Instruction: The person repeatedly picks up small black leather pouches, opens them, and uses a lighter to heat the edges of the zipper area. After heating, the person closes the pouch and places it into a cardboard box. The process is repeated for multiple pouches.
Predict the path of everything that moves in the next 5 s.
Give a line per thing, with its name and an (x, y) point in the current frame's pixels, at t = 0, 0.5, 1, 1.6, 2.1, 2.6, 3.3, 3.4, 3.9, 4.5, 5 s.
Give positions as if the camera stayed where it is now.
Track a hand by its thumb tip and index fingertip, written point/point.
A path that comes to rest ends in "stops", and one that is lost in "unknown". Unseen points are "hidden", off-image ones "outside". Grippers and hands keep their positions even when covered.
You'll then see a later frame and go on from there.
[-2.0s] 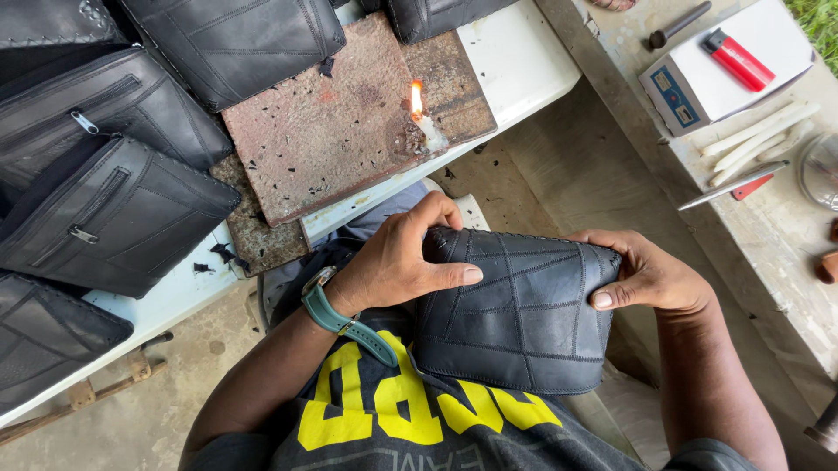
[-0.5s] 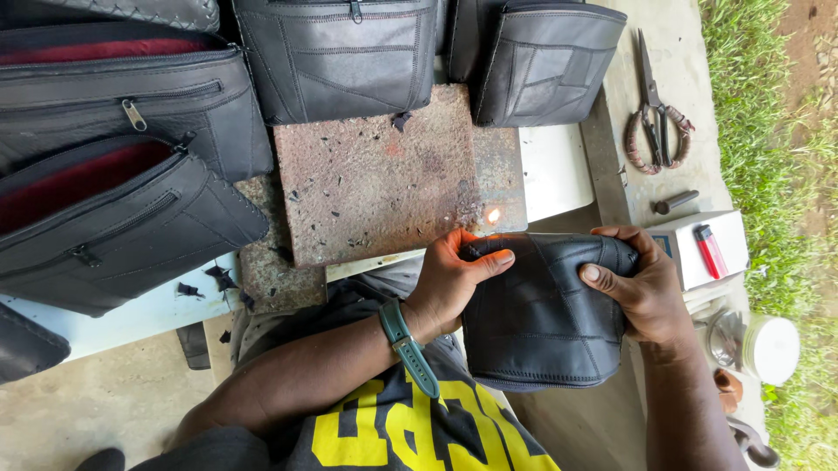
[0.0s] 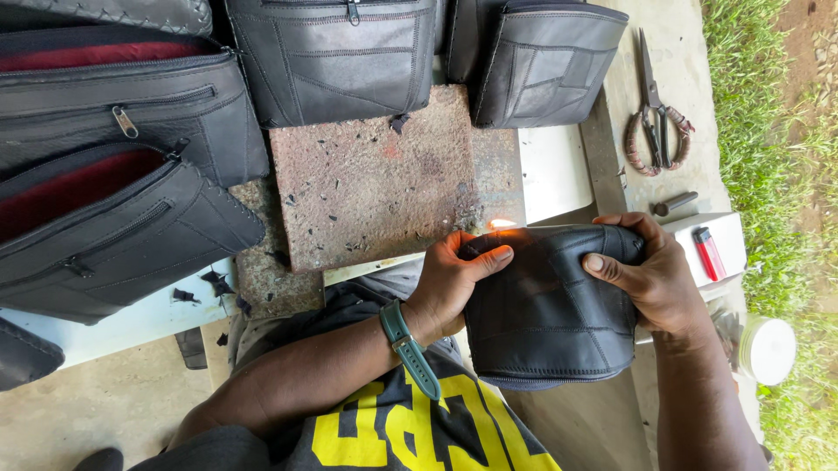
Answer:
black patchwork leather pouch: (550, 307) (552, 307) (555, 307) (547, 319) (532, 326) (527, 320) (524, 311) (528, 309) (546, 317) (596, 347) (585, 323)
left hand: (506, 252)/(494, 247) (507, 252)/(503, 249) (506, 249)/(504, 244) (513, 274)/(491, 260) (515, 303)/(509, 270) (488, 296)/(478, 265) (478, 298)/(471, 268) (488, 308)/(487, 279) (508, 316)/(516, 290) (581, 324)/(592, 262) (555, 292)/(554, 238)
right hand: (588, 260)/(599, 225) (590, 260)/(602, 225) (590, 257)/(600, 222) (591, 284)/(605, 239) (569, 307)/(589, 264) (586, 329)/(609, 262) (576, 319)/(602, 274) (577, 315)/(602, 271) (585, 312)/(608, 258) (627, 354)/(626, 276) (726, 340)/(634, 298)

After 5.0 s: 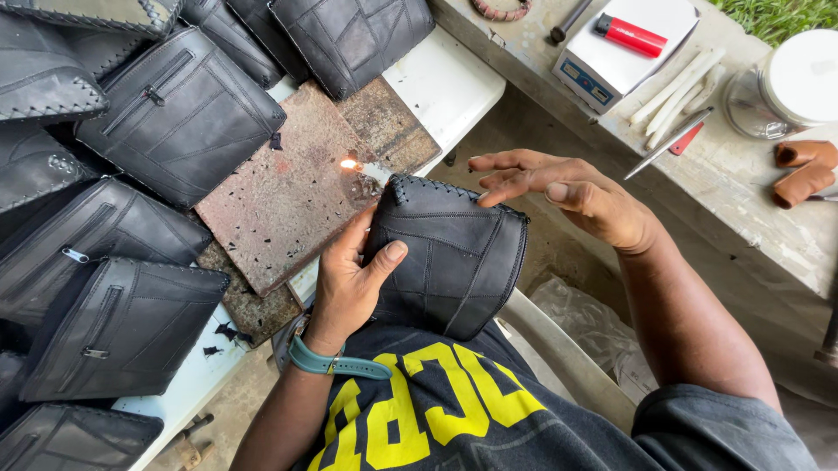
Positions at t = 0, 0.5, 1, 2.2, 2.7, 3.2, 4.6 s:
black patchwork leather pouch: (443, 255) (441, 256) (440, 256) (472, 291) (454, 294) (445, 294) (428, 327)
left hand: (402, 245)/(392, 199) (397, 248)/(383, 200) (392, 248)/(381, 206) (398, 281)/(380, 245) (384, 260)/(382, 232) (372, 252)/(380, 230) (358, 286)/(346, 245)
right hand: (555, 192)/(488, 203) (563, 203)/(514, 212) (572, 215)/(534, 212) (461, 211)/(456, 199) (420, 213)/(419, 209) (411, 205)/(412, 206) (433, 239)/(393, 197)

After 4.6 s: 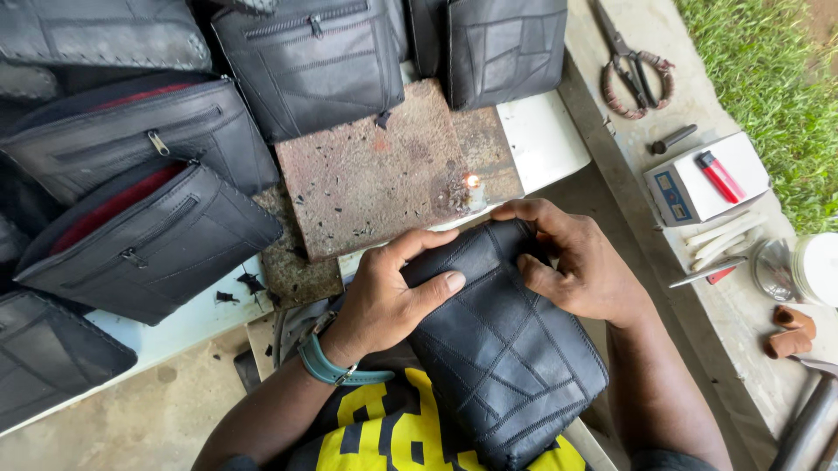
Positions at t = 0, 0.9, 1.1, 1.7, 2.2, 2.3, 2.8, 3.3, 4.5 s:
black patchwork leather pouch: (504, 340) (312, 316) (300, 297) (353, 299) outside outside outside outside outside
black patchwork leather pouch: (507, 47) (507, 47) (507, 47) (507, 47) (507, 47) (507, 47) (507, 47) (507, 47) (523, 41)
left hand: (463, 277)/(456, 234) (383, 221)/(420, 212) (375, 221)/(415, 209) (354, 211)/(407, 196) (306, 7)/outside outside outside outside outside
right hand: (527, 261)/(506, 208) (361, 439)/(360, 317) (337, 421)/(344, 300) (402, 329)/(420, 240) outside outside outside outside (534, 58)/(543, 26)

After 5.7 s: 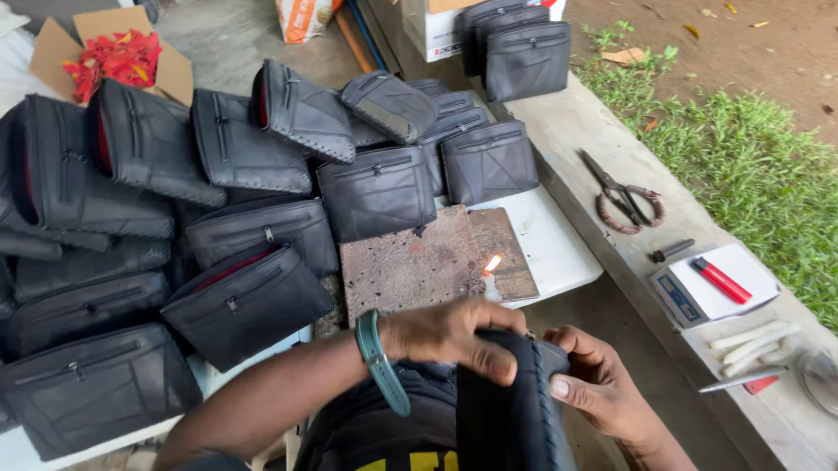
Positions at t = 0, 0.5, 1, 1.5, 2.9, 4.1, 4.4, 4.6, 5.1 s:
black patchwork leather pouch: (511, 403) (481, 410) (486, 396) (497, 375) (504, 328) (479, 346) stops
left hand: (509, 386)/(511, 372) (479, 354)/(481, 334) (456, 348)/(457, 326) (478, 351)/(488, 326) (487, 309)/(488, 300) (468, 299)/(472, 290) (470, 299)/(474, 294) (468, 296)/(472, 291) (465, 299)/(467, 294)
right hand: (559, 383)/(550, 366) (511, 386)/(517, 376) (511, 361)/(528, 347) (519, 331)/(542, 332) (503, 273)/(519, 271) (504, 316)/(527, 309) (499, 309)/(520, 309) (498, 305)/(520, 307) (495, 302)/(514, 304)

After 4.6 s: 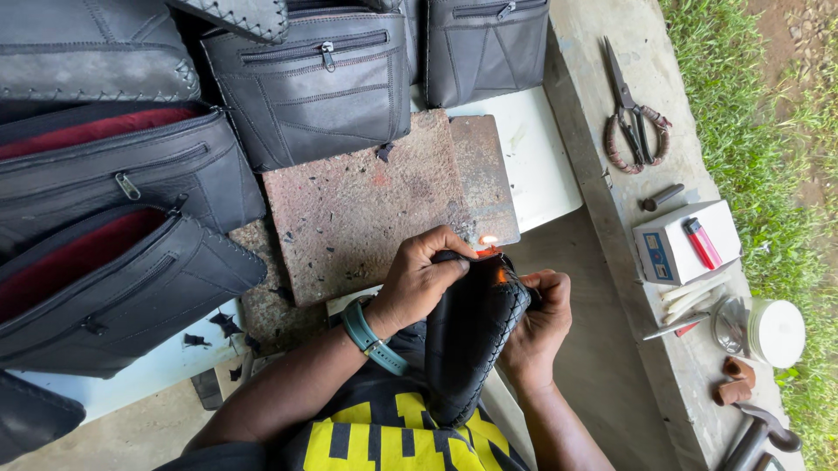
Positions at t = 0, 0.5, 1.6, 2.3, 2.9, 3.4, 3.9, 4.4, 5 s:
black patchwork leather pouch: (471, 336) (468, 336) (560, 339) (559, 311) (557, 333) (571, 377) (559, 379) (521, 402) (508, 353)
left hand: (463, 264)/(472, 261) (457, 266)/(462, 263) (554, 344)/(555, 294) (525, 314)/(515, 270) (542, 363)/(565, 324) (549, 442)/(561, 372) (528, 420)/(555, 373) (480, 398)/(517, 361) (497, 375)/(485, 313)
right hand: (498, 279)/(526, 287) (496, 277)/(521, 284) (540, 260)/(540, 256) (526, 246)/(540, 236) (546, 289)/(550, 264) (579, 352)/(580, 326) (567, 355)/(578, 339) (530, 393)/(550, 368) (516, 300)/(541, 297)

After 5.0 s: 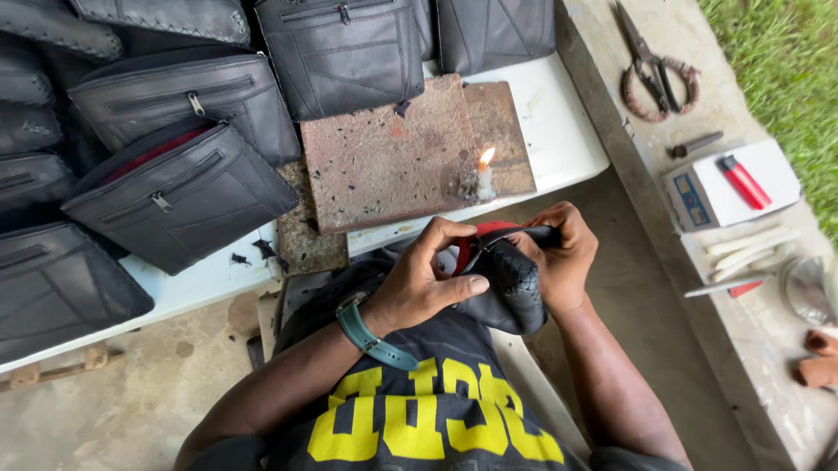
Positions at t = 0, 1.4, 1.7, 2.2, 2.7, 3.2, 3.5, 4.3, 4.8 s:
black patchwork leather pouch: (501, 277) (507, 228) (513, 242) (511, 269) (467, 294) (438, 301) (375, 215) (410, 223) (384, 198)
left hand: (481, 286)/(473, 235) (485, 239)/(473, 200) (492, 275)/(478, 197) (492, 309)/(494, 231) (420, 259)/(438, 225) (373, 280)/(391, 250) (302, 218)/(315, 179) (360, 246)/(373, 203) (305, 188)/(317, 155)
right hand: (510, 231)/(539, 231) (504, 182)/(540, 177) (521, 207)/(555, 201) (514, 248)/(549, 229) (464, 270)/(484, 252) (394, 214)/(392, 229) (482, 199)/(411, 208) (429, 262)/(419, 236) (441, 289)/(443, 202)

